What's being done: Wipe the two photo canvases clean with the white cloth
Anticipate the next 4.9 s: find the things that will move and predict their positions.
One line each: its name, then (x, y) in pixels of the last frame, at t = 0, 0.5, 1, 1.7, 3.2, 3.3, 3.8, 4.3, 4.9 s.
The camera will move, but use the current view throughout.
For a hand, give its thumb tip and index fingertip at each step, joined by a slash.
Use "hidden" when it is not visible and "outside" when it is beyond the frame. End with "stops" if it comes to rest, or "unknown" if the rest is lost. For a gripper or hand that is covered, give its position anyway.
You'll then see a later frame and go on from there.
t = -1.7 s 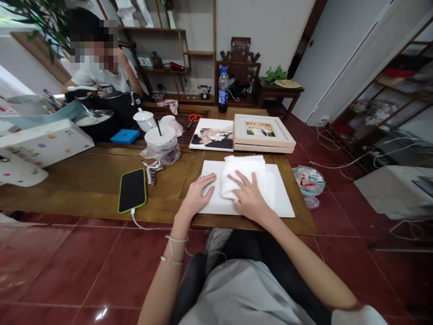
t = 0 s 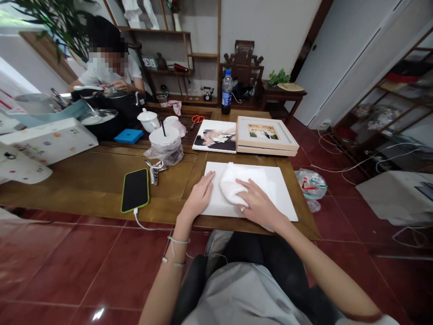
white cloth: (244, 183) (238, 202) (249, 171) (280, 172) (276, 182) (274, 172) (270, 191) (266, 175) (261, 201)
left hand: (214, 184)/(217, 173) (211, 182)/(217, 171) (216, 185)/(222, 180) (216, 187)/(222, 182) unknown
right hand: (241, 205)/(233, 199) (224, 232)/(217, 231) (245, 190)/(237, 183) (279, 183)/(271, 175) (288, 201)/(275, 194) (277, 188)/(268, 181) (281, 219)/(258, 216) (273, 193)/(259, 192) (273, 230)/(255, 237)

